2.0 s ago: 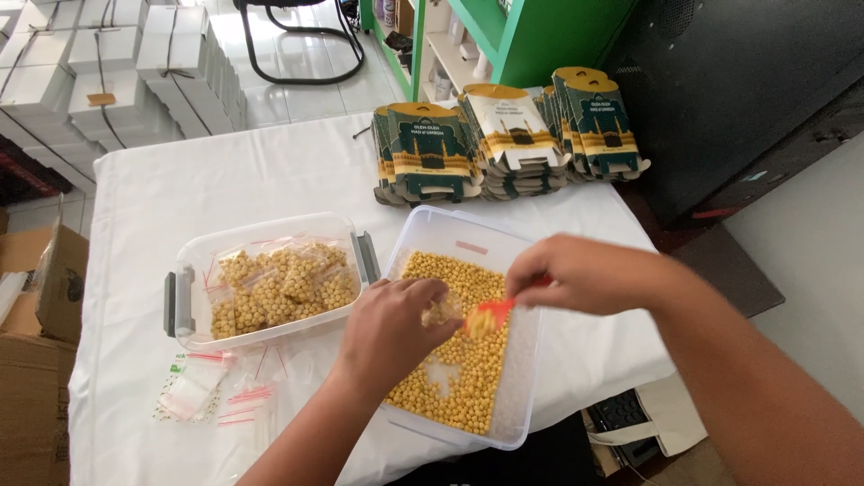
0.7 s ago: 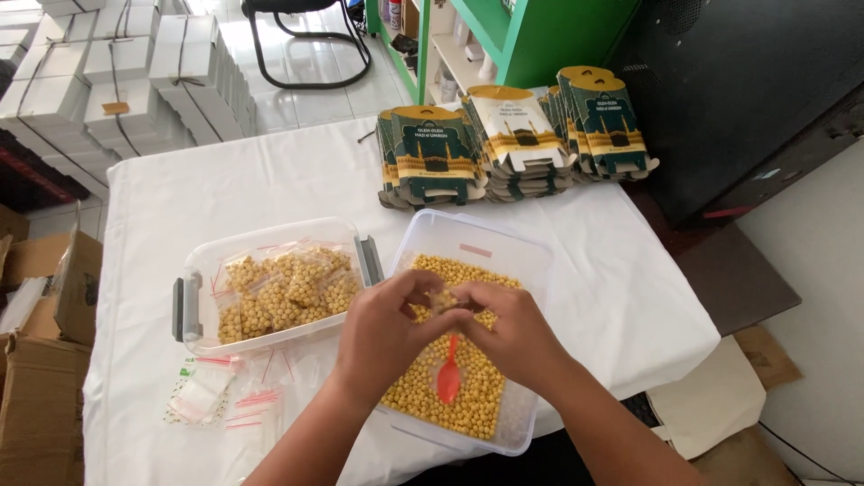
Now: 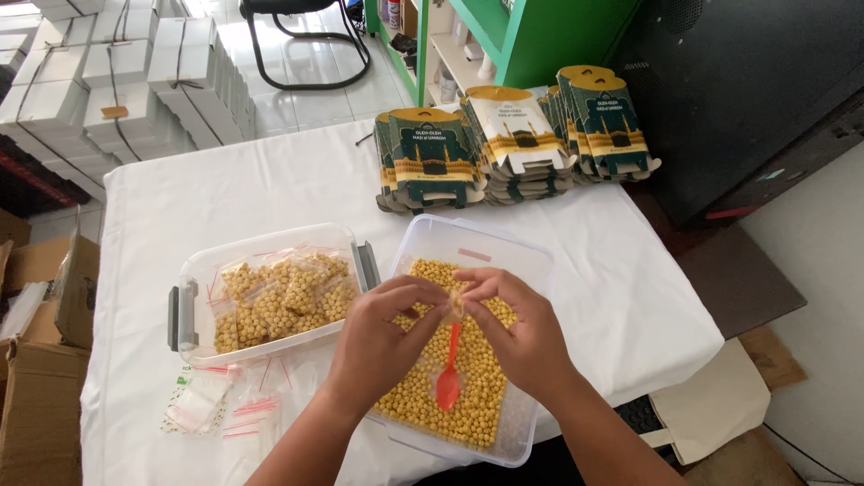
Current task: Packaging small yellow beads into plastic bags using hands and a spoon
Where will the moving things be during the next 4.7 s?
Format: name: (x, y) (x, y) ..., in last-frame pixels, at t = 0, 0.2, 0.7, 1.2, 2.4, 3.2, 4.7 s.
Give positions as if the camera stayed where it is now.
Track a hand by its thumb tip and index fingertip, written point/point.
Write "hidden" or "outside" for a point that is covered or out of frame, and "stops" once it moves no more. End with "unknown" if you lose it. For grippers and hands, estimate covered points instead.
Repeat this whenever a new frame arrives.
small clear zip bag: (452, 308) (454, 306) (453, 323) (419, 290) hidden hidden hidden
small clear zip bag: hidden hidden hidden hidden outside (215, 466) (465, 327)
left hand: (449, 308)/(450, 307) (439, 298)/(441, 298) (448, 310)/(451, 314) (402, 275)/(405, 280) outside (174, 454)/(204, 444) (479, 321)/(477, 315)
right hand: (466, 300)/(465, 302) (477, 295)/(479, 304) (456, 310)/(466, 322) (476, 297)/(475, 307) (464, 326)/(473, 330) (447, 351)/(458, 345) (464, 319)/(475, 274)

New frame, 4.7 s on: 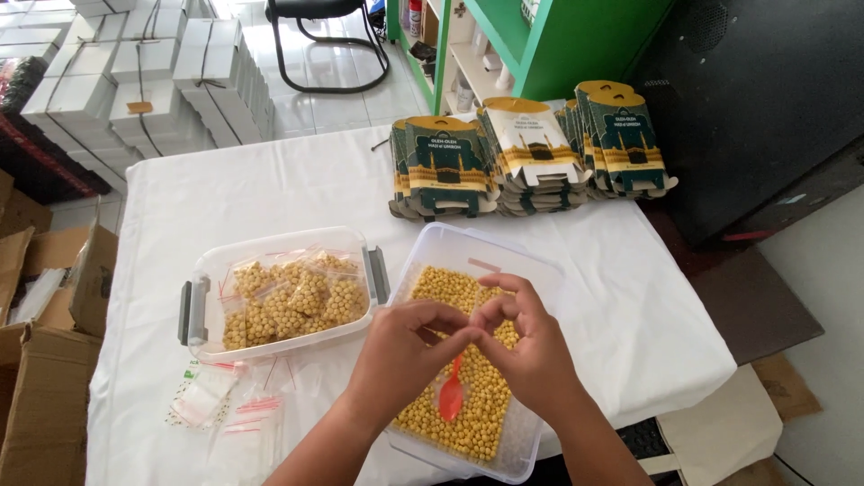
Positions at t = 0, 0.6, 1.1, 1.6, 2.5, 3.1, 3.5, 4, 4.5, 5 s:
red plastic spoon: (452, 386) (452, 386) (452, 386) (452, 386) (454, 387) (485, 395) (462, 271) (445, 366) (466, 412) (509, 335)
small clear zip bag: (463, 337) (462, 333) (468, 327) (468, 333) (432, 297) (429, 298) (425, 297) (430, 298) (433, 306) (448, 334)
left hand: (478, 333)/(477, 326) (454, 320)/(454, 332) (471, 326)/(469, 322) (479, 351)/(475, 315) (450, 305)/(438, 278) (453, 312)/(438, 287) (450, 309)/(432, 280) (455, 307)/(433, 280) (454, 318)/(451, 280) (464, 345)/(460, 315)
right hand: (463, 329)/(476, 285) (473, 322)/(483, 298) (467, 321)/(474, 343) (463, 327)/(479, 348) (468, 363)/(466, 369) (493, 354)/(506, 369) (478, 287)/(486, 295) (463, 359)/(458, 369) (482, 389)/(488, 402) (538, 325)/(526, 333)

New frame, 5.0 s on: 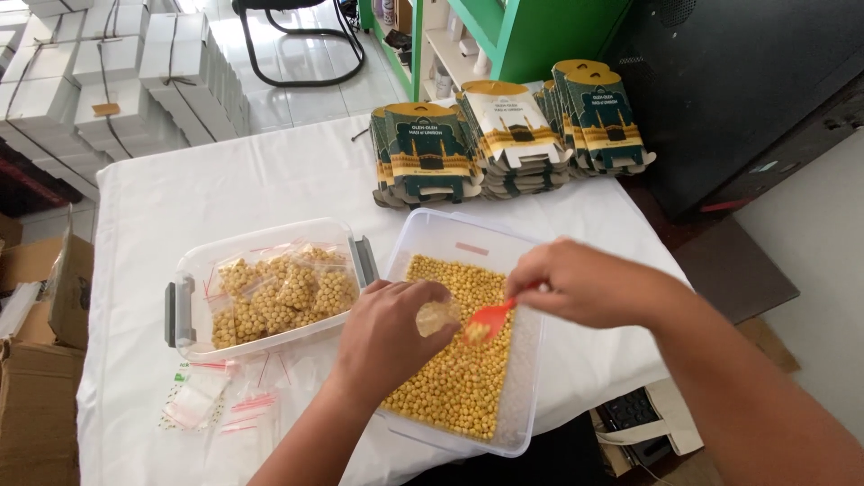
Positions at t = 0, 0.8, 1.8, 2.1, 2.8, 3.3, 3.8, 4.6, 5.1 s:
red plastic spoon: (495, 315) (458, 382) (479, 286) (472, 295) (453, 386) (475, 342) (477, 287) (464, 387) (499, 293)
small clear zip bag: (435, 317) (423, 300) (435, 317) (431, 315) (423, 303) (426, 310) (430, 314) (421, 307) (436, 317)
left hand: (452, 327)/(446, 298) (445, 304)/(440, 275) (452, 328)/(439, 299) (453, 325)/(440, 295) (442, 310)/(434, 285) (443, 317)/(439, 289) (446, 323)/(442, 294) (450, 310)/(439, 285) (451, 328)/(442, 301)
right hand: (523, 303)/(512, 311) (474, 362)/(483, 369) (505, 275)/(533, 297) (504, 290)/(530, 305) (465, 365)/(471, 373) (500, 329)/(488, 336) (505, 274)/(530, 298) (484, 372)/(483, 375) (526, 276)/(534, 289)

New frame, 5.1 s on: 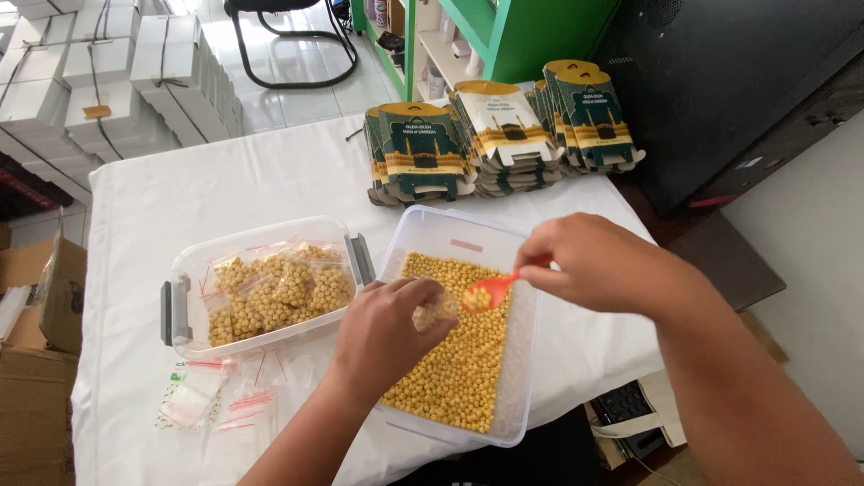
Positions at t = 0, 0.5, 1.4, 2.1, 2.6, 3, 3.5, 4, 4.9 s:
red plastic spoon: (495, 288) (480, 331) (452, 364) stops
left hand: (449, 324)/(439, 298) (449, 307)/(442, 282) (433, 289)/(431, 288) (434, 293)/(434, 292) (440, 298)/(439, 300) (427, 288)/(424, 291) (437, 292)/(438, 296) (433, 296)/(437, 300) (207, 478)/(192, 447)
right hand: (522, 271)/(530, 284) (508, 318)/(520, 332) (454, 289)/(453, 293) (454, 288)/(453, 295) (445, 295)/(445, 300) (453, 286)/(453, 297) (445, 290)/(449, 299) (442, 298)/(450, 307) (457, 338)/(473, 339)

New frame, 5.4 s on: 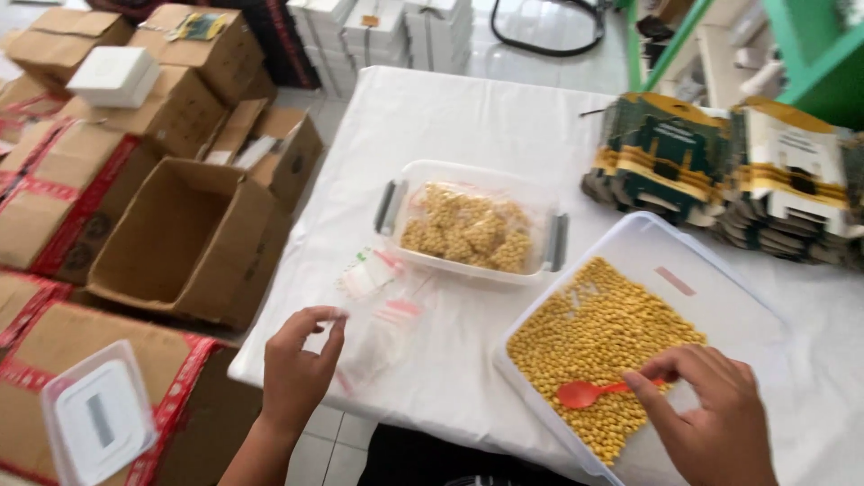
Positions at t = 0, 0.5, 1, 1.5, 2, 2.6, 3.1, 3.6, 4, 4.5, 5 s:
red plastic spoon: (598, 392) (598, 392) (598, 392) (598, 392) (598, 392) (598, 392) (598, 392) (598, 392) (598, 392) (596, 395) (618, 443)
small clear zip bag: (340, 324) (668, 334) (655, 339) (649, 346) (654, 351) (650, 355) (663, 350) (661, 339) (665, 344) (646, 311) (642, 308)
left hand: (339, 323)/(346, 315) (652, 336)/(653, 338) (640, 337)/(646, 332) (656, 348)/(647, 336) (652, 345)/(651, 348) (649, 353)/(631, 356) (668, 368)/(688, 335) (662, 358)/(682, 323) (661, 357)/(689, 324) (663, 335)/(672, 299) (666, 333)/(665, 298)
right hand: (627, 376)/(647, 388) (664, 352)/(661, 344) (666, 336)/(653, 334) (659, 338)/(652, 355) (638, 348)/(642, 365) (643, 351)/(647, 352) (659, 344)/(659, 356) (669, 338)/(658, 326) (667, 343)/(668, 337) (627, 384)/(625, 400) (627, 399)/(633, 416)

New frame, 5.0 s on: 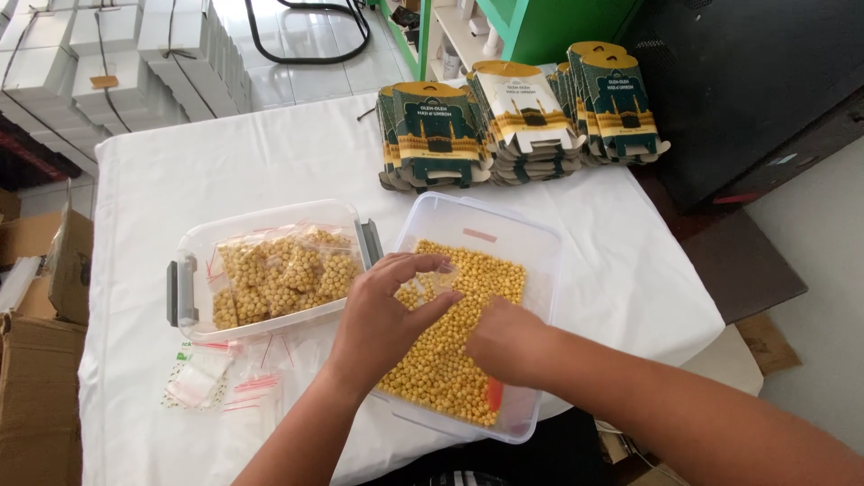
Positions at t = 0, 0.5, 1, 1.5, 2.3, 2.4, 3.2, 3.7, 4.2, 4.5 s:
red plastic spoon: (495, 389) (499, 377) (484, 365) (474, 387) (490, 283) (485, 279) (463, 361) (490, 281) (466, 364) (461, 367)
small clear zip bag: (431, 285) (430, 290) (435, 293) (433, 293) (447, 304) (443, 308) (434, 296) (444, 308) (438, 302) (439, 302)
left hand: (458, 295)/(446, 266) (454, 299)/(447, 269) (456, 305)/(449, 272) (460, 309)/(453, 268) (460, 320)/(456, 281) (457, 318)/(453, 279) (456, 307)/(445, 272) (458, 324)/(450, 285) (459, 311)/(447, 277) (458, 315)/(447, 279)
right hand: (487, 349)/(496, 360) (493, 332)/(507, 339) (510, 338)/(515, 342) (485, 364)/(491, 371) (521, 277)/(525, 287) (521, 280)/(523, 284) (482, 347)/(477, 348) (517, 275)/(528, 285) (479, 352)/(484, 357) (484, 353)/(479, 355)

